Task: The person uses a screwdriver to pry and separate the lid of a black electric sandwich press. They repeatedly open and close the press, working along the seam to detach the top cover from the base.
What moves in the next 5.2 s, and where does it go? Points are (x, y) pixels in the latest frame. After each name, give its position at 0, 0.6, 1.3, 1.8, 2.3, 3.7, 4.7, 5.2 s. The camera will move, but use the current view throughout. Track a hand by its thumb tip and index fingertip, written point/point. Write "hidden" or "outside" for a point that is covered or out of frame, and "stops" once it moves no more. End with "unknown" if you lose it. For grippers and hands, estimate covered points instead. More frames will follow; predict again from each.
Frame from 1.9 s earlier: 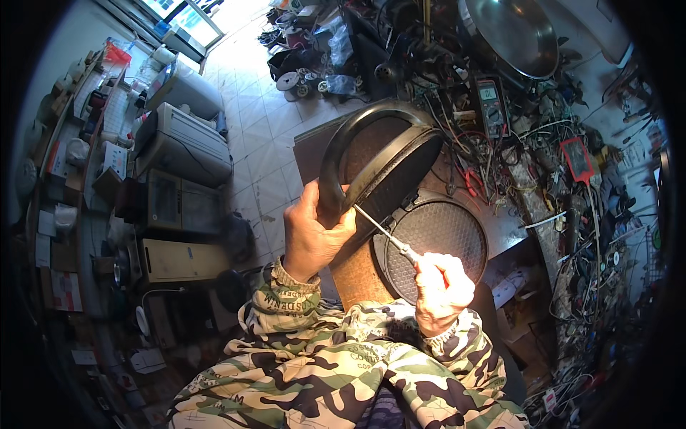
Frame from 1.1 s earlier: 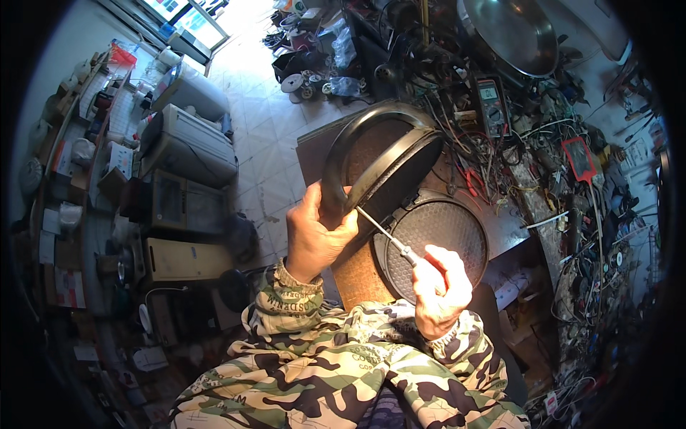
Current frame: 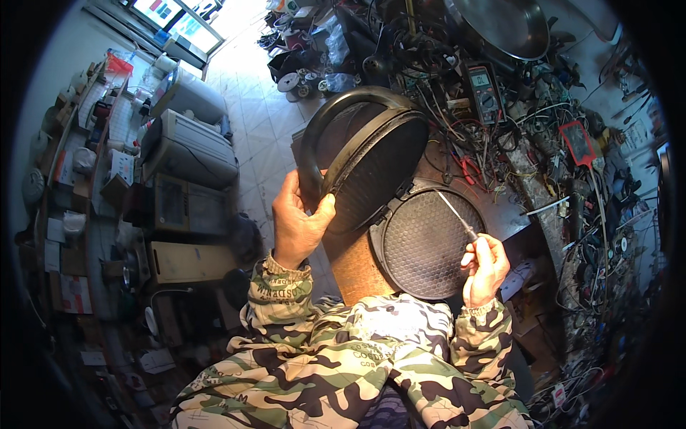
black round electric sandwich press with hinged lid: (375, 172) (374, 168) (364, 164) (364, 158) (361, 159) stops
screwdriver with red and black handle: (467, 228) (474, 234) (470, 212) (472, 225) (413, 209) (368, 193) (355, 197) (342, 197)
left hand: (333, 198)/(321, 170) (329, 189)/(313, 163) (316, 180)/(300, 163) (320, 176)/(307, 162) (318, 178)/(299, 157) (314, 171)/(302, 153) stops
right hand: (481, 241)/(478, 237) (487, 245)/(482, 243) (489, 221)/(481, 218) (492, 233)/(485, 231) (440, 216)/(432, 213) (389, 207)/(390, 198) (370, 218)/(376, 202) (355, 224)/(357, 204)

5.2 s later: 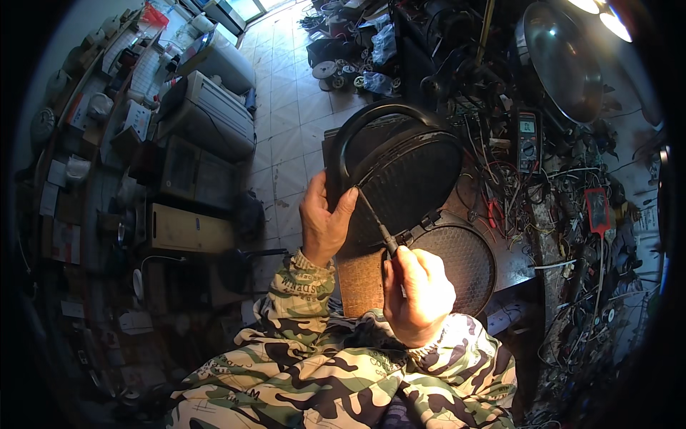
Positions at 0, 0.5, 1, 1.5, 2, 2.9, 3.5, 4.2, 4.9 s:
black round electric sandwich press with hinged lid: (403, 187) (406, 187) (405, 187) (406, 187) (406, 190) (405, 190) (412, 180) (412, 177) (416, 198)
screwdriver with red and black handle: (386, 233) (385, 232) (387, 234) (391, 232) (394, 239) (395, 242) (387, 200) (368, 205) (476, 276)
left hand: (354, 190)/(343, 170) (356, 193)/(344, 170) (357, 194)/(346, 171) (363, 199)/(347, 172) (363, 199)/(349, 173) (364, 200)/(348, 173) (365, 201)/(346, 170) (369, 206)/(349, 172) (381, 221)/(356, 181)
right hand: (391, 261)/(402, 246) (398, 266)/(401, 244) (392, 263)/(401, 244) (402, 263)/(409, 255) (402, 262)/(416, 247) (402, 274)/(416, 265) (382, 228)/(387, 217) (380, 216)/(383, 207) (463, 285)/(465, 288)

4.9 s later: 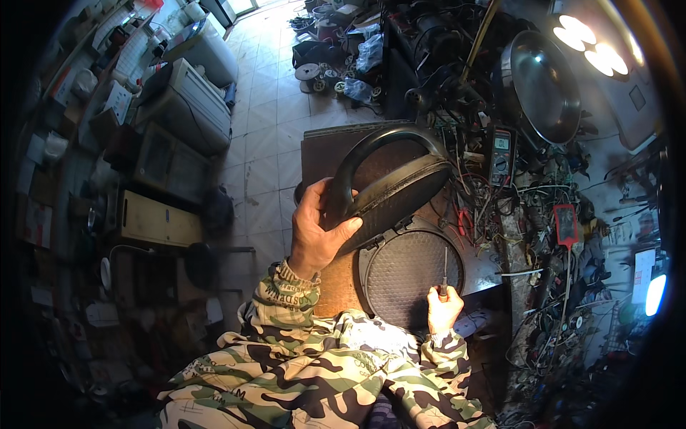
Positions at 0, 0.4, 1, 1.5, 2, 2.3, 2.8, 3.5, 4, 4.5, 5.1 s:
black round electric sandwich press with hinged lid: (394, 201) (401, 210) (416, 259) (420, 258) (378, 191) (379, 191) (381, 191) (370, 189) (379, 191) (383, 194) (385, 191)
screwdriver with red and black handle: (445, 280) (444, 278) (461, 284) (474, 289) (446, 280) (443, 283) (436, 284) (440, 281) (456, 244) (445, 241) (440, 198)
left hand: (360, 220)/(338, 181) (368, 246)/(346, 208) (399, 314)/(400, 301) (384, 294)/(380, 264) (323, 198)/(319, 164) (327, 196)/(319, 166) (329, 188)/(319, 168) (311, 188)/(293, 159) (332, 177)/(310, 133) (352, 169)/(339, 145) (382, 158)/(364, 140)
right hand: (432, 288)/(434, 291) (432, 287)/(434, 290) (448, 293)/(450, 289) (456, 296)/(455, 297) (431, 292)/(431, 294) (429, 293)/(428, 294) (422, 293)/(423, 294) (426, 293)/(426, 294) (448, 258)/(450, 260) (442, 251)/(446, 246) (446, 222)/(453, 206)

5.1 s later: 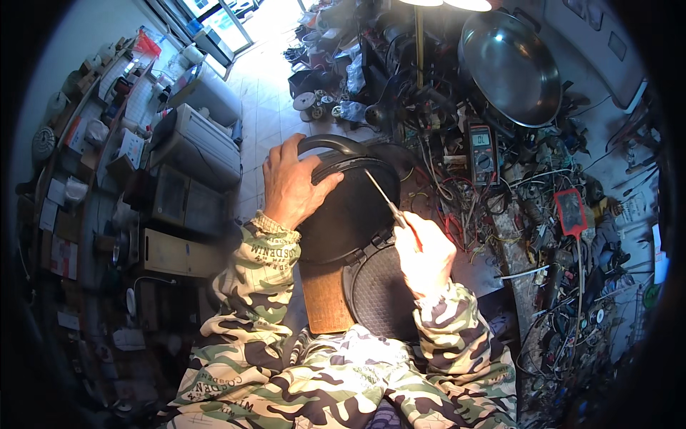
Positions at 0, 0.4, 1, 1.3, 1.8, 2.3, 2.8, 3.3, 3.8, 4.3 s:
screwdriver with red and black handle: (392, 208) (381, 200) (382, 199) (385, 198) (387, 200) (387, 202) (388, 203) (405, 221) (388, 288) (392, 305)
left hand: (335, 178)/(317, 165) (338, 180)/(321, 166) (340, 182)/(323, 170) (341, 183)/(323, 171) (344, 184)/(325, 172) (344, 185)/(325, 175) (344, 185)/(325, 176) (314, 183)/(307, 145) (286, 205)/(297, 186) (298, 209)/(293, 195)
right hand: (402, 232)/(407, 215) (389, 221)/(396, 206) (392, 221)/(395, 204) (395, 214)/(398, 205) (397, 215)/(399, 209) (394, 216)/(398, 211) (396, 216)/(400, 214) (408, 238)/(411, 233) (389, 297)/(390, 294) (392, 316)/(394, 313)

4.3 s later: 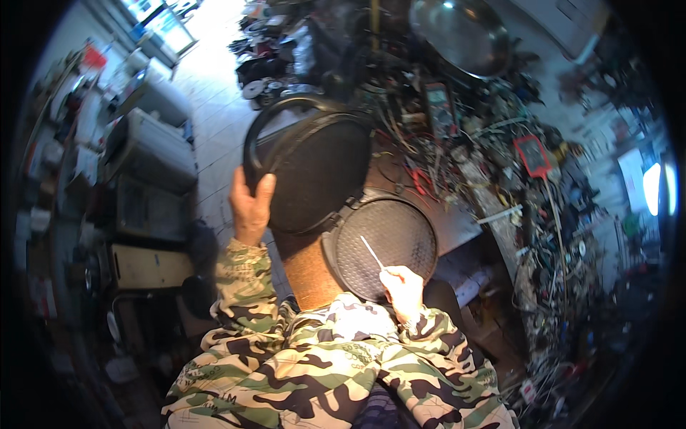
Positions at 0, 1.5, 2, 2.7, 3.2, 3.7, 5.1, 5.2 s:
black round electric sandwich press with hinged lid: (316, 175) (311, 170) (304, 167) (317, 157) stops
screwdriver with red and black handle: (381, 265) (408, 205) (401, 204) (315, 181) (314, 163) (317, 168) (311, 154) (312, 154)
left hand: (275, 174)/(266, 163) (272, 194)/(262, 175) (266, 190)/(256, 180) (289, 195)/(276, 178) (291, 200)/(277, 174) stops
right hand: (383, 276)/(384, 273) (418, 229)/(419, 218) (408, 225)/(411, 218) (288, 179)/(290, 173) (292, 179)/(295, 175) (293, 179)/(295, 176) (288, 174)/(296, 171) (288, 175)/(296, 172)

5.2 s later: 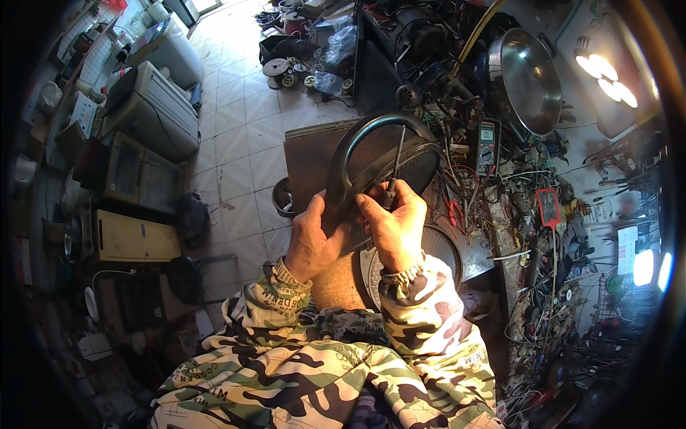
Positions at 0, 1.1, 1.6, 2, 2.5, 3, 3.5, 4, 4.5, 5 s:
screwdriver with red and black handle: (392, 180) (354, 195) (344, 207) (347, 208) (350, 217) (346, 209) (354, 220) (348, 219) (348, 216) (380, 218)
right hand: (360, 196)/(369, 195) (350, 207)/(364, 195) (354, 208)/(362, 197) (353, 209)/(363, 197) (356, 205)/(366, 196) (353, 208)/(362, 196) (360, 209)/(369, 200) (354, 208)/(364, 198) (352, 207)/(362, 198) (367, 218)/(372, 209)

